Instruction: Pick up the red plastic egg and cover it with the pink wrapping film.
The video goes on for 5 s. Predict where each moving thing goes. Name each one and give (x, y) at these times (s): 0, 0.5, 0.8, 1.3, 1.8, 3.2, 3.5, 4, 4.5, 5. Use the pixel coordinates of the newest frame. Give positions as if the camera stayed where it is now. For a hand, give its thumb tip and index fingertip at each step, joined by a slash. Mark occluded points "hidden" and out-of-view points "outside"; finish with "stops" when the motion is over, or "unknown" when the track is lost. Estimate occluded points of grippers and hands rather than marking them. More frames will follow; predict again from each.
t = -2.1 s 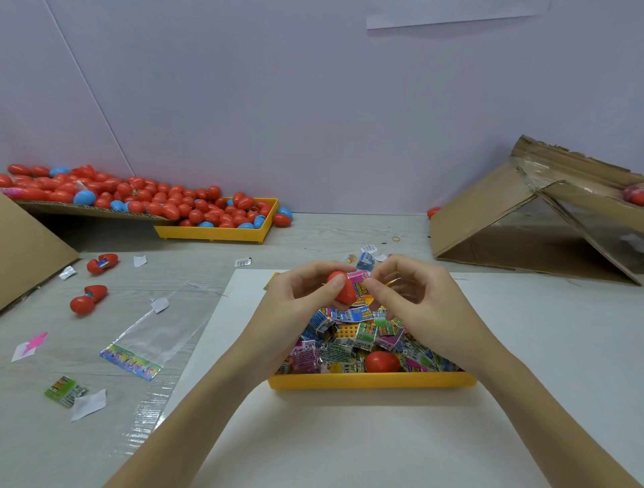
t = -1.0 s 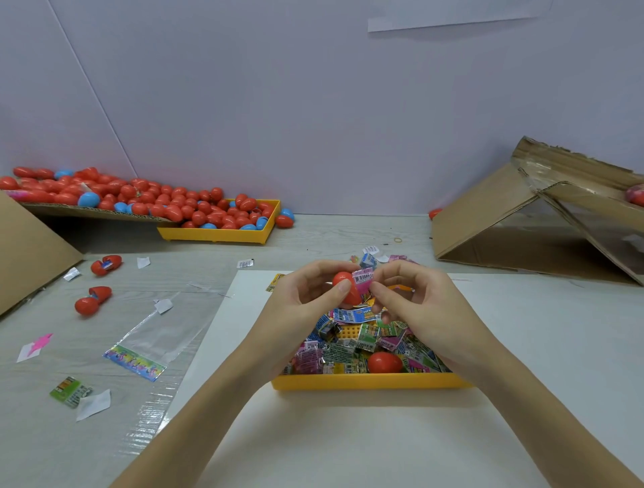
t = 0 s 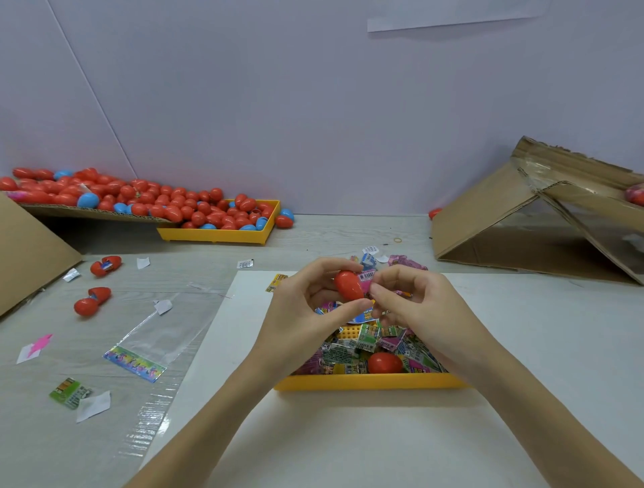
red plastic egg: (349, 286) (351, 285) (351, 285) (356, 284) (357, 284) (359, 294) (357, 288) stops
pink wrapping film: (366, 281) (368, 285) (369, 292) (369, 290) (369, 290) (372, 298) (367, 291) (367, 283) stops
left hand: (370, 304)/(359, 267) (366, 303)/(359, 248) (361, 300)/(355, 243) (356, 296)/(356, 256) (355, 296)/(353, 256) (357, 296)/(362, 264) (356, 298)/(358, 257) (357, 288)/(355, 264) (356, 286)/(357, 263) (358, 294)/(357, 265)
right hand: (372, 289)/(366, 286) (375, 272)/(363, 275) (371, 280)/(360, 284) (374, 282)/(361, 283) (371, 282)/(356, 283) (361, 287)/(337, 292) (367, 279)/(349, 284) (376, 278)/(364, 274) (380, 275)/(365, 273) (381, 279)/(371, 277)

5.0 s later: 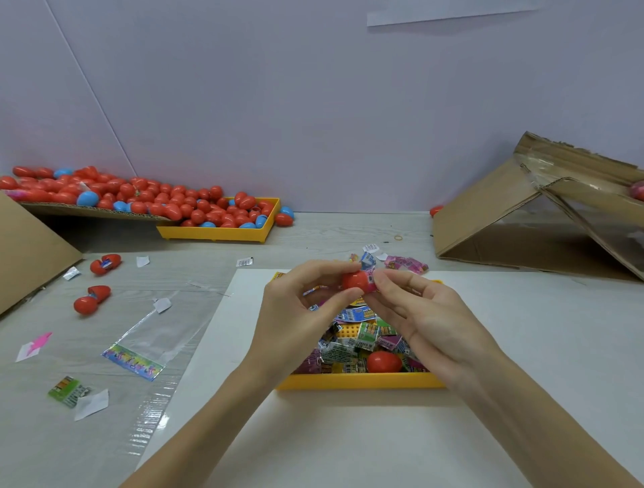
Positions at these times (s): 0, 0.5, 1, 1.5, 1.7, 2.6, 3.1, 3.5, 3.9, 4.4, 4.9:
red plastic egg: (357, 282) (358, 283) (355, 286) (351, 276) (347, 267) (332, 267) (350, 279) (348, 278) (357, 288) (357, 284) (352, 286)
left hand: (356, 292)/(355, 263) (355, 295)/(353, 261) (357, 300)/(351, 269) (351, 285)/(350, 253) (343, 272)/(345, 242) (346, 271)/(337, 240) (366, 295)/(353, 252) (360, 294)/(356, 255) (372, 306)/(365, 254) (375, 312)/(363, 249) (360, 300)/(355, 248)
right hand: (380, 277)/(369, 276) (381, 275)/(368, 274) (378, 277)/(367, 279) (377, 274)/(366, 272) (378, 278)/(367, 276) (379, 267)/(379, 271) (384, 257)/(376, 265) (384, 255)/(377, 261) (385, 258)/(377, 263) (383, 260)/(378, 269) (372, 266)/(363, 283)

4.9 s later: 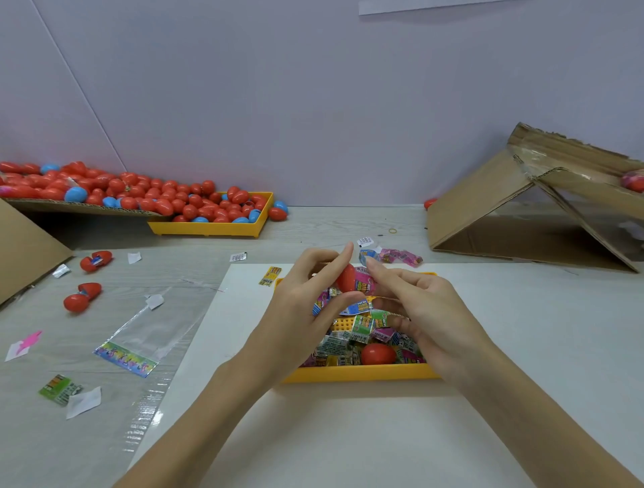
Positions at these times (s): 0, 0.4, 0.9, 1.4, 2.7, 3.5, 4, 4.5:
red plastic egg: (346, 279) (346, 280) (343, 273) (349, 272) (339, 261) (344, 273) (343, 269) (341, 265)
pink wrapping film: (363, 282) (357, 281) (356, 280) (358, 279) (355, 259) (353, 289) (348, 286) (350, 280)
left hand: (354, 293)/(349, 241) (352, 288)/(353, 243) (346, 280)/(341, 232) (342, 284)/(340, 243) (343, 280)/(336, 240) (349, 282)/(347, 246) (342, 276)/(342, 242) (344, 277)/(338, 238)
right hand: (366, 259)/(357, 276) (359, 273)/(351, 282) (358, 273)/(348, 280) (362, 266)/(342, 269) (358, 264)/(358, 248) (357, 271)/(335, 273) (354, 274)/(335, 272) (360, 271)/(339, 267)

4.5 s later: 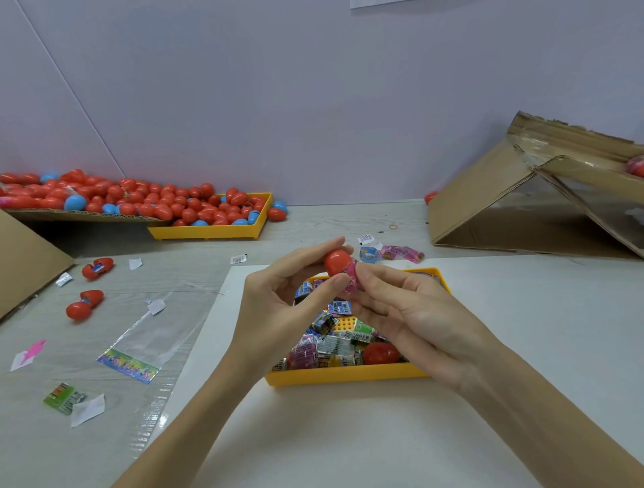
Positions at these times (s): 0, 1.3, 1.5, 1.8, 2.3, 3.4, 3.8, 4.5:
red plastic egg: (339, 265) (338, 270) (341, 274) (345, 279) (339, 277) (345, 278) (350, 283) (340, 274)
pink wrapping film: (348, 280) (346, 280) (347, 286) (352, 290) (346, 293) (353, 291) (354, 287) (344, 281)
left hand: (342, 277)/(335, 237) (331, 269)/(336, 243) (335, 272)/(339, 251) (335, 275)/(339, 252) (341, 281)/(348, 255) (339, 280)/(344, 253) (335, 268)/(347, 256) (348, 286)/(343, 244)
right hand: (358, 270)/(337, 266) (354, 261)/(336, 265) (350, 267)/(332, 269) (347, 272)/(338, 272) (349, 270)/(328, 279) (350, 264)/(331, 269) (352, 263)/(334, 278) (349, 256)/(314, 274)

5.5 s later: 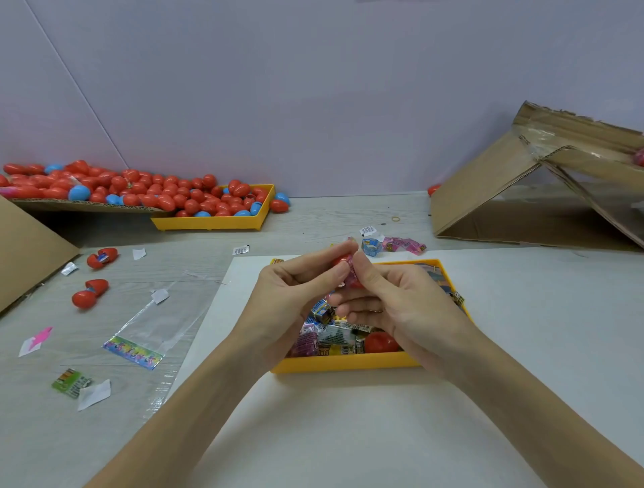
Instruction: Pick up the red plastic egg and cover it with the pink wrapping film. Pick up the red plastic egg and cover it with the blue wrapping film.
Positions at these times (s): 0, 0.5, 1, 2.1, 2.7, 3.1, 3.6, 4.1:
red plastic egg: (347, 269) (354, 268) (351, 264) (353, 254) hidden hidden hidden hidden
pink wrapping film: (350, 273) (352, 265) (349, 263) (357, 257) hidden hidden hidden hidden
left hand: (342, 267)/(351, 244) (339, 263)/(350, 243) (348, 265)/(348, 239) (327, 260)/(338, 224) (325, 268)/(338, 267) (281, 226)/(281, 219) (241, 205)/(240, 196) (258, 183)/(256, 173)
right hand: (356, 246)/(327, 280) (346, 266)/(329, 283) (344, 278)/(339, 249) (368, 253)/(362, 247) (455, 184)/(443, 173) (399, 247)/(383, 244) (393, 251)/(379, 248) (392, 255)/(377, 252)

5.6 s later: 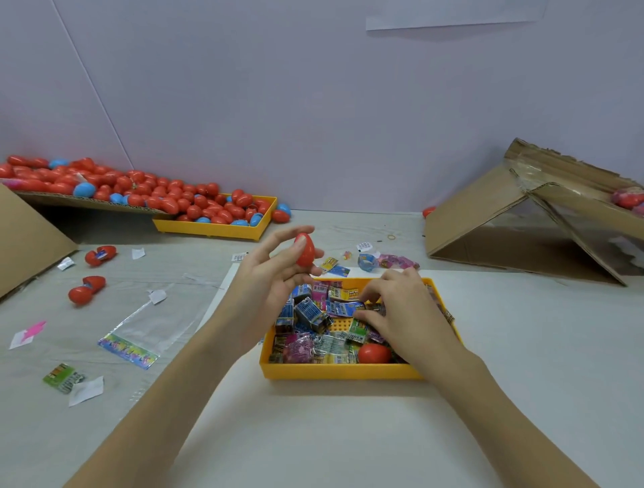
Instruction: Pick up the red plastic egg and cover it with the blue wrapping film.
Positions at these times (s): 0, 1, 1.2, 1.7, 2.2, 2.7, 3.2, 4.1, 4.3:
red plastic egg: (304, 250) (304, 277) (309, 285) (307, 286) (308, 289) (320, 287) (349, 281) (348, 290) (348, 290)
blue wrapping film: hidden (355, 289) (345, 279) (345, 275) (342, 283) (357, 285) (368, 274) (369, 282) (368, 282)
left hand: (303, 243)/(315, 229) (292, 258)/(315, 268) (348, 282)/(340, 276) (340, 277)/(341, 287) (341, 284)/(341, 285) (326, 273)/(334, 261) (346, 281)/(350, 266) (346, 286)/(355, 271) (347, 285)/(356, 269)
right hand: (351, 307)/(357, 298) (362, 289)/(354, 293) (354, 285)/(347, 293) (363, 269)/(352, 268) (349, 283)/(350, 285) (365, 282)/(360, 284) (372, 262)/(368, 268) (371, 262)/(361, 282) (369, 263)/(359, 281)

